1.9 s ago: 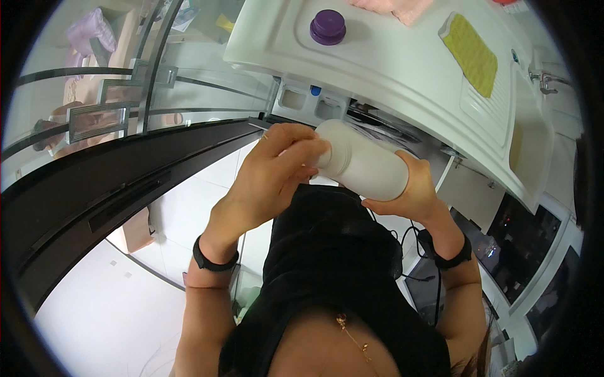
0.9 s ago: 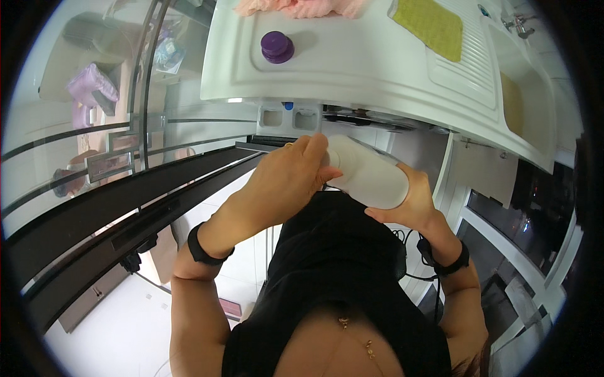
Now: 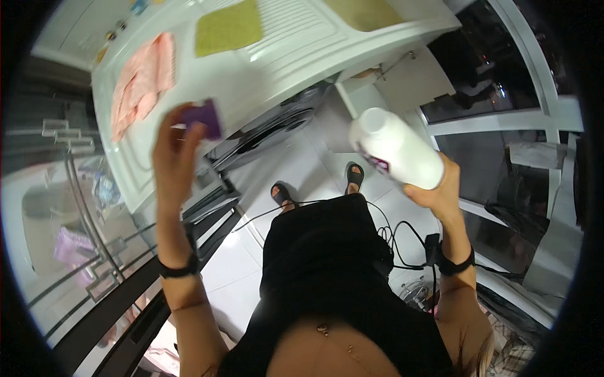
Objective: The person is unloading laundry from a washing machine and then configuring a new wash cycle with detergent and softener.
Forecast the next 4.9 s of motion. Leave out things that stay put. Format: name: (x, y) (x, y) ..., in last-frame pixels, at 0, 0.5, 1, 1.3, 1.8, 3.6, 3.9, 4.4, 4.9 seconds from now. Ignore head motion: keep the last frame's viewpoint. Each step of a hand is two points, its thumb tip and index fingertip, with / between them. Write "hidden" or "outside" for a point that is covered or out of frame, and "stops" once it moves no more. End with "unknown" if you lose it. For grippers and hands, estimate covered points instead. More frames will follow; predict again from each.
large white detergent bottle: (398, 149) (437, 142) (411, 124) (370, 118) (331, 85) hidden hidden hidden hidden
purple bottle cap: (201, 120) (430, 122) (402, 110) (357, 109) (322, 71) hidden hidden hidden hidden
left cabinet door: (345, 100) (345, 100) (345, 100) (345, 100) (345, 100) (348, 91) (341, 94) (345, 87) (348, 80)
right cabinet door: (413, 80) (413, 80) (413, 80) (413, 80) (413, 80) (410, 88) (402, 83) (388, 80) (395, 70)
left hand: (200, 127)/(188, 110) (431, 124)/(414, 116) (401, 116)/(389, 107) (371, 123)/(370, 104) (347, 130)/(339, 119) (366, 96)/(357, 91) (368, 96)/(346, 86) (366, 94)/(352, 89) (358, 127)/(346, 122)
right hand: (401, 183)/(414, 153) (436, 165)/(433, 143) (409, 141)/(409, 129) (373, 128)/(373, 121) (338, 77)/(330, 83) (434, 104)/(435, 104) (410, 95)/(412, 96) (391, 79)/(387, 79) (388, 76)/(386, 75)

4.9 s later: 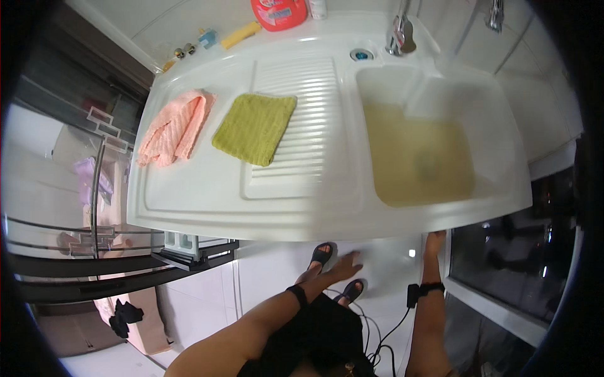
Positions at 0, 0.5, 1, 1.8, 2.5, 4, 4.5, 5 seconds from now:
left cabinet door: (382, 213) (390, 210) (380, 209) (341, 251) (358, 237) stops
right cabinet door: (440, 213) (450, 205) (451, 232) (452, 253) stops
white plastic bag with red handles: (431, 198) (431, 198) (431, 198) (431, 198) (431, 198) (427, 247) (397, 252) (400, 255)
brown cardboard box: (409, 193) (409, 193) (409, 193) (409, 193) (409, 193) (409, 193) (402, 167) (403, 179)
left hand: (364, 265)/(359, 251) (389, 250)/(399, 237) (411, 215)/(413, 209) (338, 294)/(343, 287) (377, 204)/(368, 187) (403, 267)/(409, 261) (399, 171)/(391, 166) (402, 194)/(397, 191)
right hand: (431, 220)/(431, 215) (432, 211)/(437, 217) (459, 265)/(461, 266) (424, 264)/(433, 258) (384, 266)/(389, 262) (411, 261)/(410, 263) (387, 267)/(393, 264) (393, 274)/(400, 274)

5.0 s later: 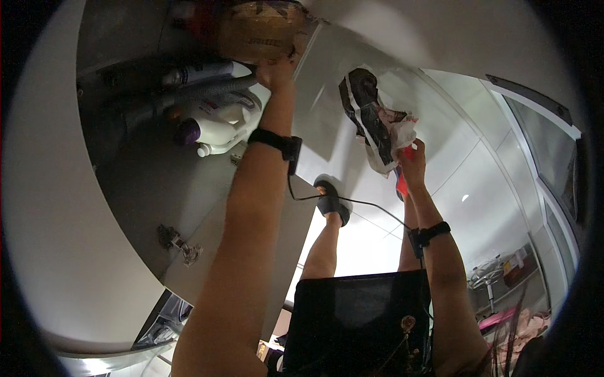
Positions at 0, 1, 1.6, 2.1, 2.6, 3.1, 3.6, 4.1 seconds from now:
white plastic bag with red handles: (377, 121) (352, 149) stops
brown cardboard box: (262, 33) (339, 79) (338, 97) (325, 114) (318, 116) (322, 125) (328, 125) (325, 129)
left hand: (280, 49)/(276, 52) (343, 115)/(341, 111) (332, 137)/(333, 131) (309, 84)/(294, 94) (305, 94)/(292, 93) (308, 108)/(300, 111) (338, 132)/(332, 133) (324, 127)/(321, 126)
right hand: (398, 151)/(410, 136) (348, 83)/(368, 71) (336, 76)/(347, 66) (318, 96)/(315, 87) (317, 100)/(310, 87) (332, 106)/(332, 98) (336, 109)/(341, 104) (333, 114)/(338, 102)

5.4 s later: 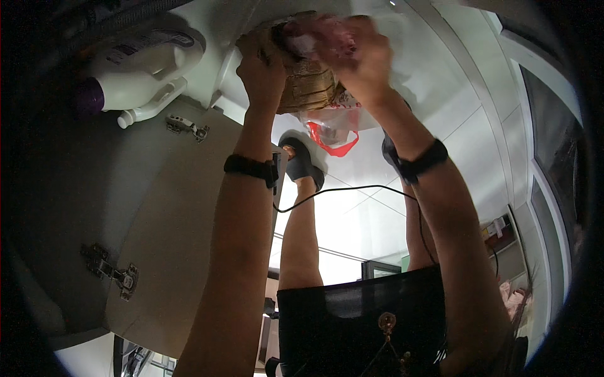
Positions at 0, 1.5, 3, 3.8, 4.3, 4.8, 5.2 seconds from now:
left cabinet door: (184, 236) (184, 236) (184, 236) (184, 236) (184, 236) (205, 227) (116, 232)
white plastic bag with red handles: (330, 124) (330, 124) (303, 52) hidden hidden hidden hidden
brown cardboard box: (297, 71) outside outside stops
clear bottle of pink liquid: (328, 40) (449, 103) (454, 113) (441, 116) (573, 162) (548, 196) (366, 345)
small white screw cap: (300, 44) (407, 60) (419, 65) (387, 68) hidden hidden hidden
left hand: (274, 39)/(265, 41) outside (295, 86)/(279, 61) outside (199, 317)/(169, 330) (247, 292)/(251, 289) (123, 277)/(100, 222)
right hand: (322, 46)/(335, 27) (472, 123)/(476, 123) (483, 140)/(481, 135) (474, 141)/(473, 136) unknown

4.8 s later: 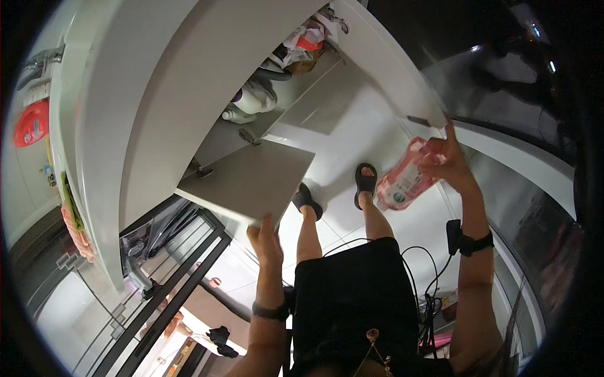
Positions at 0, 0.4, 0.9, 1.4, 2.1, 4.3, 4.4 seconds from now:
left cabinet door: (253, 181) (232, 151) (221, 145) (214, 152) hidden hidden hidden
right cabinet door: (389, 64) (341, 46) (326, 53) (319, 58) hidden hidden hidden
clear bottle of pink liquid: (411, 175) (318, 208) (280, 175) (276, 160) (111, 312) (90, 249) (92, 247)
left hand: (265, 211)/(265, 213) (255, 150)/(253, 136) (239, 134)/(244, 117) (241, 156)/(241, 140) (120, 356)/(73, 302) (75, 246)/(73, 240) (74, 246)/(72, 241)
right hand: (419, 168)/(437, 112) (321, 206)/(321, 136) (285, 167)/(290, 101) (277, 151)/(279, 89) (110, 298)/(116, 277) (94, 257)/(75, 235) (95, 255)/(78, 233)

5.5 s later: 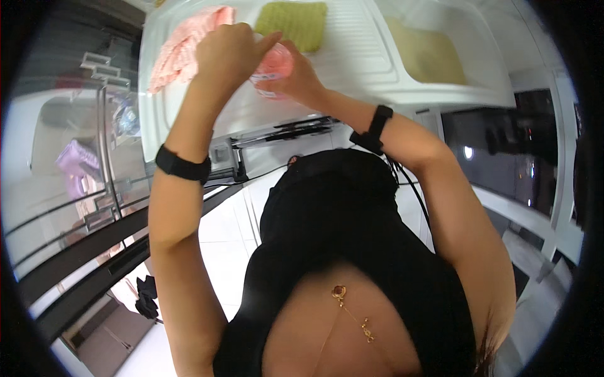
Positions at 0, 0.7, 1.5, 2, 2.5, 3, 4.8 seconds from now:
clear bottle of pink liquid: (273, 70) (280, 71) (274, 71) (269, 70) (271, 59) (266, 57) (274, 57)
small white screw cap: hidden (266, 41) (222, 66) (234, 77) (221, 77) (221, 77) hidden
left hand: (260, 48)/(252, 30) (284, 39)/(263, 35) (238, 61)/(222, 59) (252, 78)/(236, 64) (300, 63)/(267, 46) (290, 54)/(263, 34) (286, 53)/(268, 37)
right hand: (260, 82)/(270, 46) (270, 82)/(277, 43) (269, 88)/(277, 49) (263, 57)/(266, 37) (270, 50)/(266, 37) (284, 50)/(272, 43) unknown

